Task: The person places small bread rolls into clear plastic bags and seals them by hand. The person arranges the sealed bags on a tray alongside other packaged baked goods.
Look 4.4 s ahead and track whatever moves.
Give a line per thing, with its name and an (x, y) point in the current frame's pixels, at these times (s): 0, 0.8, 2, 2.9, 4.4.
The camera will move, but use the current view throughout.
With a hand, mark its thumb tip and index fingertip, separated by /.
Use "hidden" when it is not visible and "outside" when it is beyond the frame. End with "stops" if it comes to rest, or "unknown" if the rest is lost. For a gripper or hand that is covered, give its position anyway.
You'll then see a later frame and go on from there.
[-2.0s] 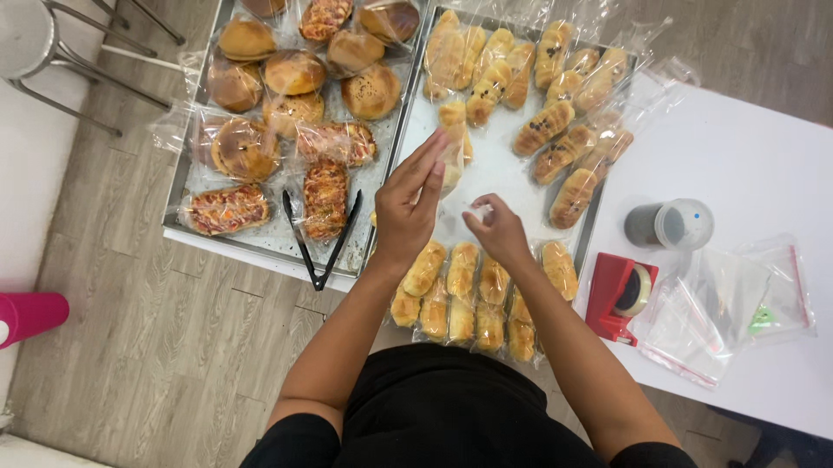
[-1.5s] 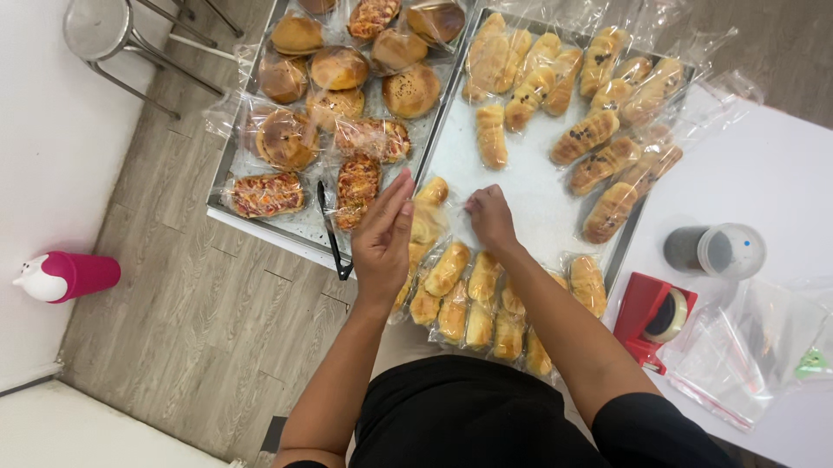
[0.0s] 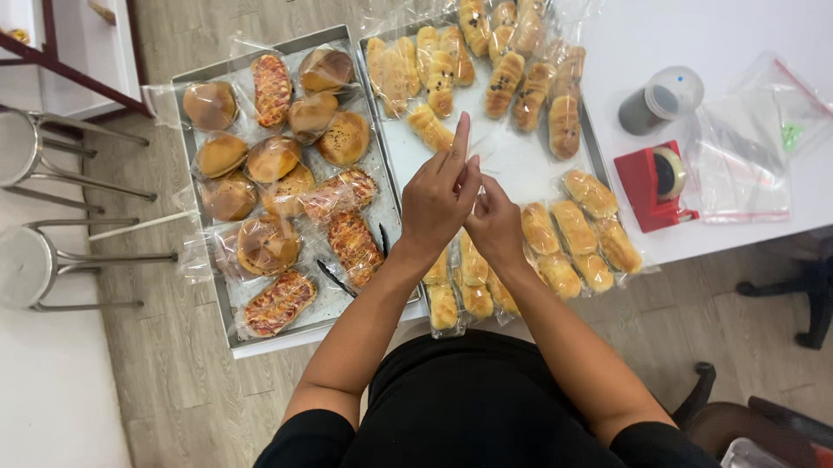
bagged plain bread roll: hidden (444, 192) (481, 196) (477, 230) (474, 227)
left hand: (472, 157)/(468, 116) (451, 181)/(450, 169) (478, 178)/(480, 167) (468, 244)/(464, 244) (459, 237)/(442, 203)
right hand: (458, 206)/(467, 177) (482, 182)/(492, 175) (497, 196)/(499, 174) (494, 241)/(495, 256) (486, 216)/(489, 213)

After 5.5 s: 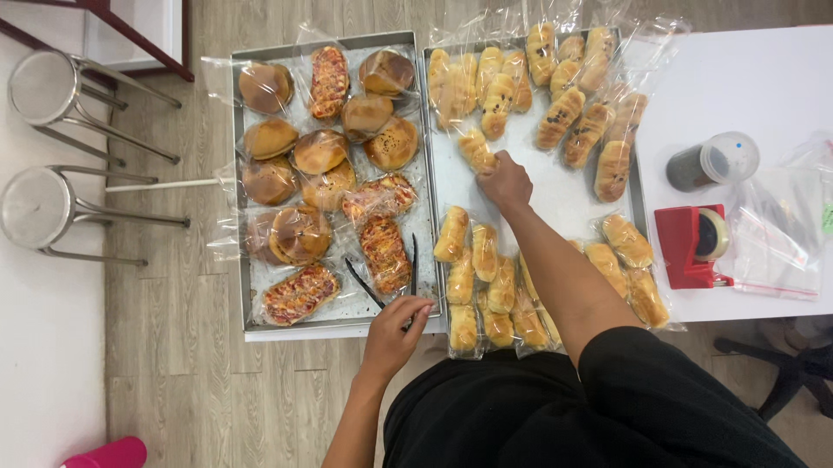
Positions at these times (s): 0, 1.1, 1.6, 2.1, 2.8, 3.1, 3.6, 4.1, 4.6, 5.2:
bagged plain bread roll: (475, 149) (698, 410) outside outside (626, 399) (577, 375) (560, 307) (619, 284) (609, 253) (593, 226)
left hand: (429, 310)/(437, 304) (705, 427)/(720, 408) outside outside (618, 356)/(642, 352) (584, 334)/(601, 326) (548, 291)/(557, 280) (594, 278)/(604, 266) (579, 249)/(580, 225) (602, 216)/(529, 162)
right hand: (478, 175)/(495, 158) (667, 393)/(670, 373) outside outside (636, 364)/(650, 354) (601, 332)/(612, 326) (574, 289)/(574, 286) (607, 255)/(606, 251) (665, 230)/(665, 212) (587, 214)/(573, 209)

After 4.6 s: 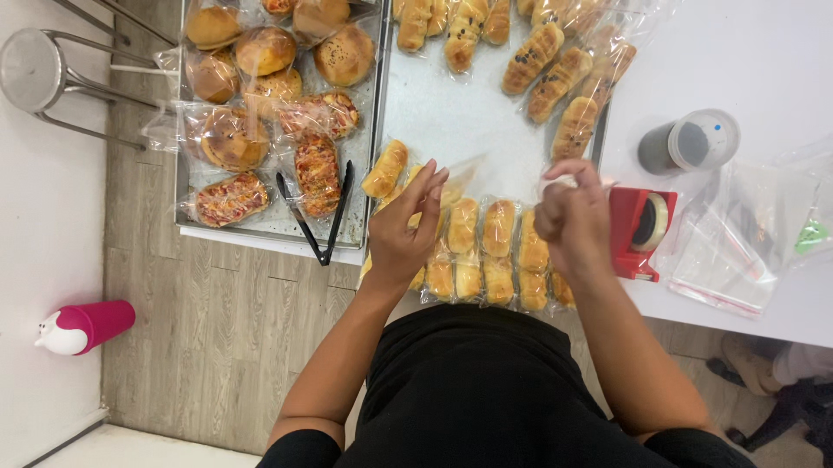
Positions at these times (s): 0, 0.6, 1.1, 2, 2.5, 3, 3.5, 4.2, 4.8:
bagged plain bread roll: (444, 198) (474, 170) (452, 191) (452, 201) (454, 189) (457, 187) (454, 165) (441, 207) (443, 198)
bagged chocolate chip roll: (574, 129) (574, 129) (574, 129) (574, 129) (574, 129) (574, 129) (574, 129) (572, 130) (372, 269)
left hand: (435, 191)/(434, 163) (479, 162)/(427, 89) (442, 196)/(443, 195) (437, 207)/(445, 192) (435, 202)/(447, 169) (456, 192)/(440, 188) (438, 165)/(450, 127) (423, 243)/(440, 219) (392, 234)/(445, 187)
right hand: (555, 194)/(559, 173) (477, 159)/(466, 152) (463, 210)/(461, 209) (457, 210)/(473, 202) (460, 181)/(470, 179) (457, 185)/(472, 186) (456, 178)/(470, 174) (589, 108)/(598, 109) (423, 239)/(420, 225)

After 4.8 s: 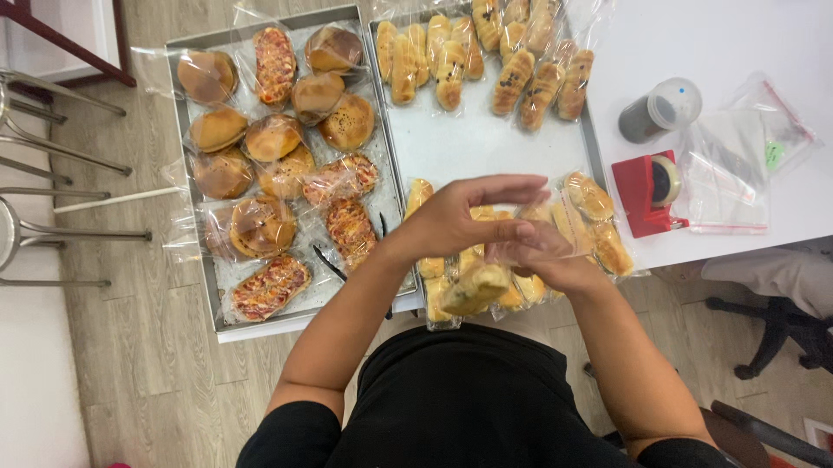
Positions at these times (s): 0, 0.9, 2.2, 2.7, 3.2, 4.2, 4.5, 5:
bagged chocolate chip roll: (475, 289) (612, 285) (463, 265) (416, 201) (454, 226) (450, 226) (449, 226) (447, 219)
left hand: (536, 229)/(546, 182) (604, 222)/(622, 209) (470, 241)/(461, 239) (479, 242)/(483, 223) (468, 203)/(456, 189) (441, 256)/(443, 258) (448, 253)/(443, 250) (444, 239)/(438, 236)
right hand: (502, 249)/(487, 240) (630, 208)/(630, 203) (574, 218)/(576, 212) (463, 235)/(466, 238) (499, 184)/(496, 181) (466, 248)/(472, 263) (472, 251)/(482, 261) (452, 218)/(465, 220)

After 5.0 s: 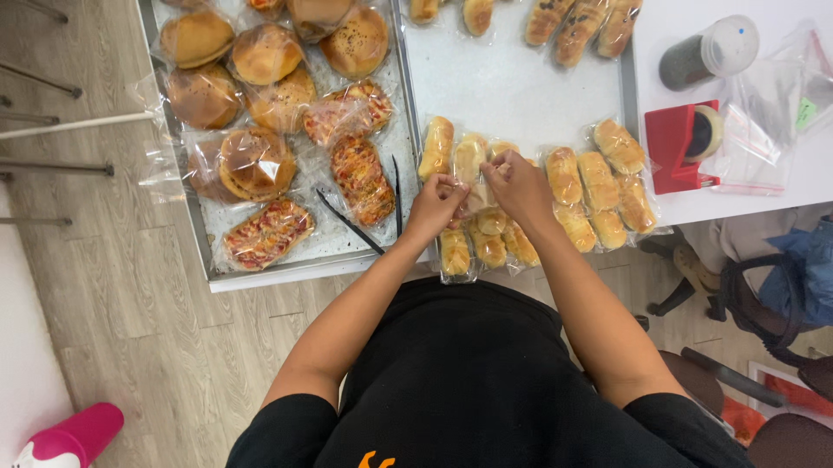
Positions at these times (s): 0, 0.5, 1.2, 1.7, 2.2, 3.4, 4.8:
bagged chocolate chip roll: (470, 166) (486, 165) (543, 184) (596, 117) (544, 144) stops
bagged chocolate chip roll: (581, 30) (581, 30) (581, 30) (581, 30) (581, 30) (583, 141) (549, 250)
left hand: (468, 189)/(459, 186) (474, 178)/(459, 179) (532, 189)/(533, 149) (590, 123)/(609, 109) (548, 125)/(555, 127) (573, 143)/(572, 110) (561, 262)/(579, 236)
right hand: (480, 166)/(491, 169) (514, 176)/(503, 163) (571, 192)/(572, 180) outside outside outside (560, 260)/(562, 266)

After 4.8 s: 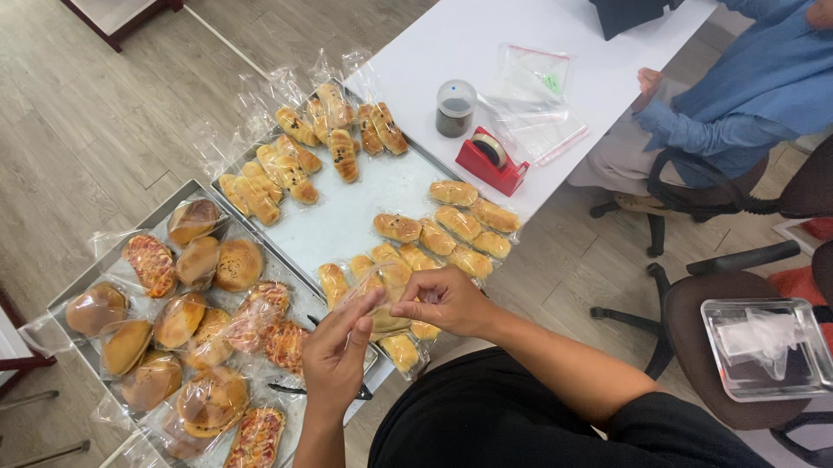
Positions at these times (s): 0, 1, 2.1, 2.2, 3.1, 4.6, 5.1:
bagged chocolate chip roll: (380, 312) (489, 243) (401, 311) (402, 313) (364, 301) (374, 279) (397, 285)
left hand: (370, 319)/(375, 293) (464, 238)/(462, 218) (385, 296)/(387, 277) (391, 292)/(386, 269) (330, 285)/(311, 249) (355, 262)/(344, 259) (402, 320)/(395, 307)
right hand: (395, 312)/(405, 313) (477, 204)/(475, 199) (391, 263)/(396, 289) (383, 266)/(394, 268) (377, 305)/(355, 262) (383, 248)/(379, 251) (421, 304)/(424, 304)

